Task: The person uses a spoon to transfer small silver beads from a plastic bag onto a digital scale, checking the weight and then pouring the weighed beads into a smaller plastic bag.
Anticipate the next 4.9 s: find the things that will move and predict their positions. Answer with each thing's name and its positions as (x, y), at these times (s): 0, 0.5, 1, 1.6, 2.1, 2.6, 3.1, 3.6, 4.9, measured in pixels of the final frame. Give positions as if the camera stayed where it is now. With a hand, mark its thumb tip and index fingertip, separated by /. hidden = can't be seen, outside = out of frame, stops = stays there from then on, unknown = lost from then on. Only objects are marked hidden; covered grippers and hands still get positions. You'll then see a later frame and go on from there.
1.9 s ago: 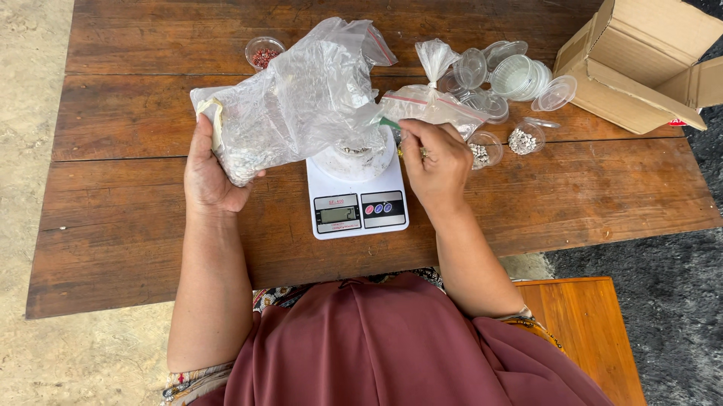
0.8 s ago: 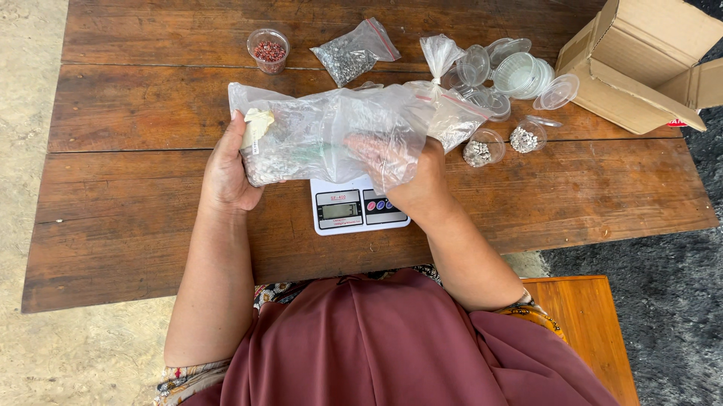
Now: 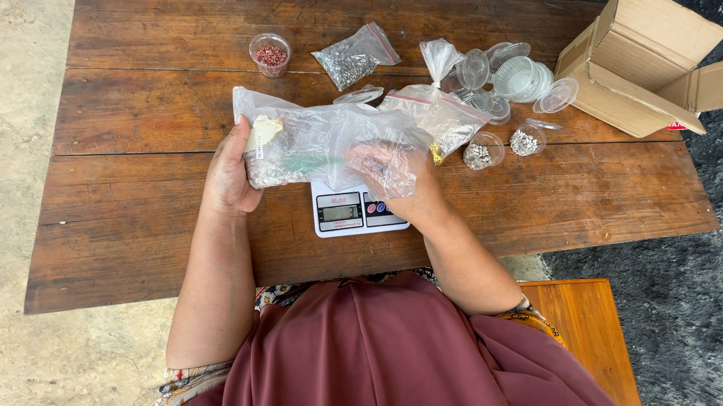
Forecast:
large clear plastic bag of silver beads: (325, 143) (328, 144) (328, 138) (312, 122) (292, 101) (293, 103) (298, 107) (326, 137) (331, 153)
green plastic spoon: (322, 161) (328, 163) (361, 145) (444, 119) (425, 118) (410, 119) (437, 111) (356, 149) (334, 177)
left hand: (245, 113)/(271, 120) (248, 114)/(270, 119) (244, 112)/(268, 116) (221, 108)/(260, 118) (202, 104)/(244, 111) (201, 103)/(245, 112) (208, 103)/(250, 112) (240, 114)/(268, 121) (255, 120)/(274, 124)
right hand: (344, 162)/(353, 155) (356, 157)/(360, 149) (388, 143)/(395, 137) (482, 119)/(480, 113) (461, 122)/(459, 115) (437, 131)/(431, 123) (480, 136)/(481, 128) (390, 156)/(387, 162) (357, 175)/(363, 173)

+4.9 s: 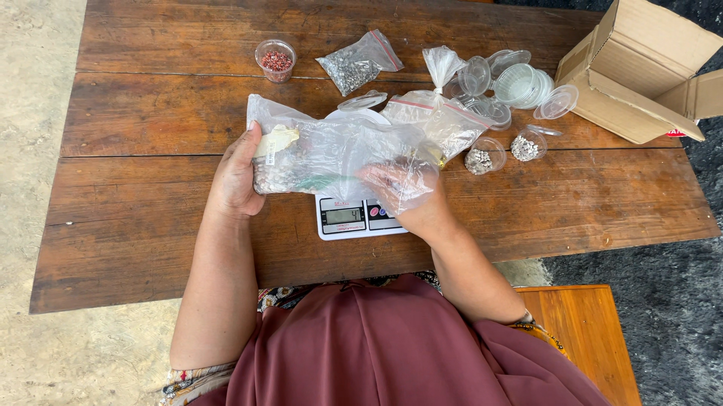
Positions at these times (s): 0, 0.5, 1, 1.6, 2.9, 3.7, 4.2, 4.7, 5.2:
large clear plastic bag of silver beads: (333, 156) (336, 156) (339, 152) (324, 135) (298, 111) (324, 133) (341, 157) stops
green plastic spoon: (337, 179) (341, 175) (359, 163) (429, 139) (415, 116) (374, 149) (330, 169) (342, 182) (354, 175)
left hand: (260, 123)/(278, 127) (263, 124)/(279, 128) (263, 122)/(279, 127) (236, 113)/(264, 122) (211, 106)/(251, 113) (238, 116)/(270, 124) (262, 127)/(282, 130) stops
right hand: (359, 177)/(366, 175) (366, 170)/(370, 160) (382, 166)/(395, 148) (465, 140)/(464, 133) (448, 132)/(446, 124) (408, 155)/(409, 151) (377, 170)/(377, 162) (370, 184)/(379, 176) (376, 173)/(388, 164)

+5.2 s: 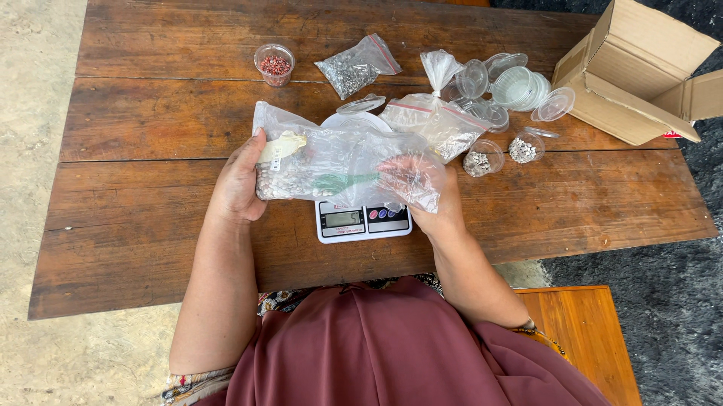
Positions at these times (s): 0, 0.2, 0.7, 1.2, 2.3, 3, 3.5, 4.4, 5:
large clear plastic bag of silver beads: (341, 161) (341, 160) (346, 157) (341, 144) (307, 121) (328, 138) (338, 160) stops
green plastic spoon: (352, 178) (356, 175) (373, 164) (412, 143) (416, 122) (383, 152) (336, 156) (339, 190) (346, 179)
left hand: (265, 130)/(284, 134) (267, 129)/(284, 135) (263, 128)/(281, 133) (245, 122)/(267, 126) (217, 118)/(252, 126) (241, 119)/(267, 123) (260, 129)/(280, 127) stops
right hand: (374, 177)/(386, 167) (384, 172)/(401, 156) (400, 167)/(412, 155) (447, 145)/(449, 136) (448, 141)/(446, 133) (423, 163)/(426, 160) (367, 170)/(373, 157) (368, 193)/(373, 175) (367, 188)/(377, 180)

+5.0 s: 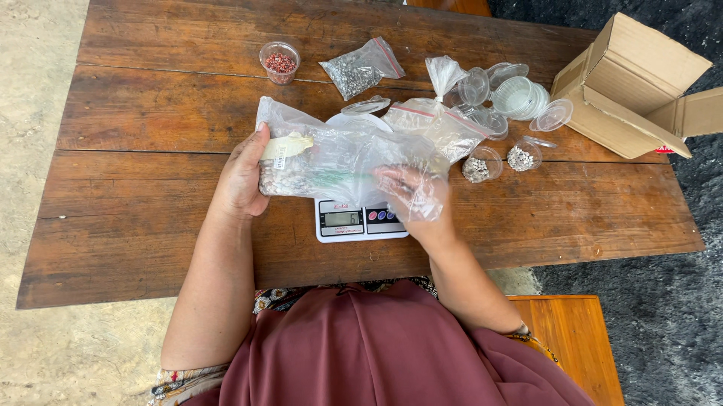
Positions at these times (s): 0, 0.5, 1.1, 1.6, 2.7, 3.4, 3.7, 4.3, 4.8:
large clear plastic bag of silver beads: (341, 161) (342, 164) (346, 161) (342, 145) (302, 108) (305, 113) (301, 109) (258, 102) (254, 95)
green plastic spoon: (348, 177) (352, 184) (365, 173) (413, 155) (403, 137) (416, 134) (408, 136) (362, 119) (372, 113)
left hand: (266, 124)/(287, 127) (269, 125)/(288, 129) (266, 123)/(285, 129) (251, 115)/(272, 122) (215, 108)/(251, 117) (224, 109)/(260, 120) (217, 109)/(255, 118) (184, 79)/(225, 79) (183, 94)/(229, 103)
right hand: (368, 187)/(378, 180) (374, 186)/(385, 178) (393, 183)/(406, 170) (448, 156)/(449, 150) (423, 147)/(418, 140) (442, 151)/(443, 144) (433, 149)/(432, 143) (396, 137)/(393, 123) (407, 130)/(406, 118)

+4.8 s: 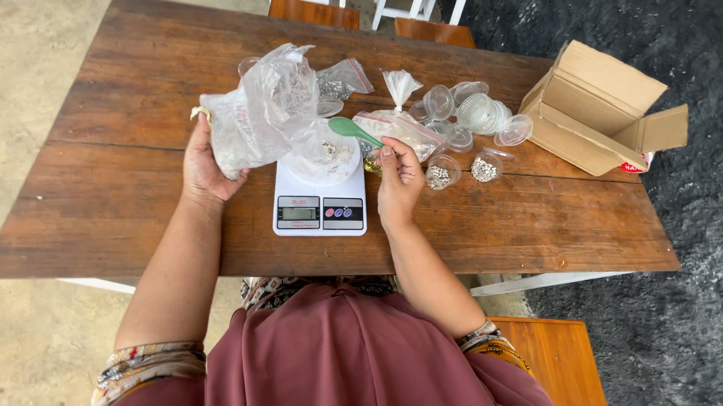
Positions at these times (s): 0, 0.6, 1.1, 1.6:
large clear plastic bag of silver beads: (260, 115) (283, 138) (323, 159) (321, 162)
green plastic spoon: (358, 132) (377, 132) (314, 156) (319, 165)
left hand: (201, 110)/(238, 120) (215, 131)/(240, 135) (245, 136)/(273, 143) (245, 132)/(271, 136)
right hand: (387, 147)/(386, 136) (413, 142)/(414, 136) (347, 161)/(337, 155) (348, 175)/(346, 163)

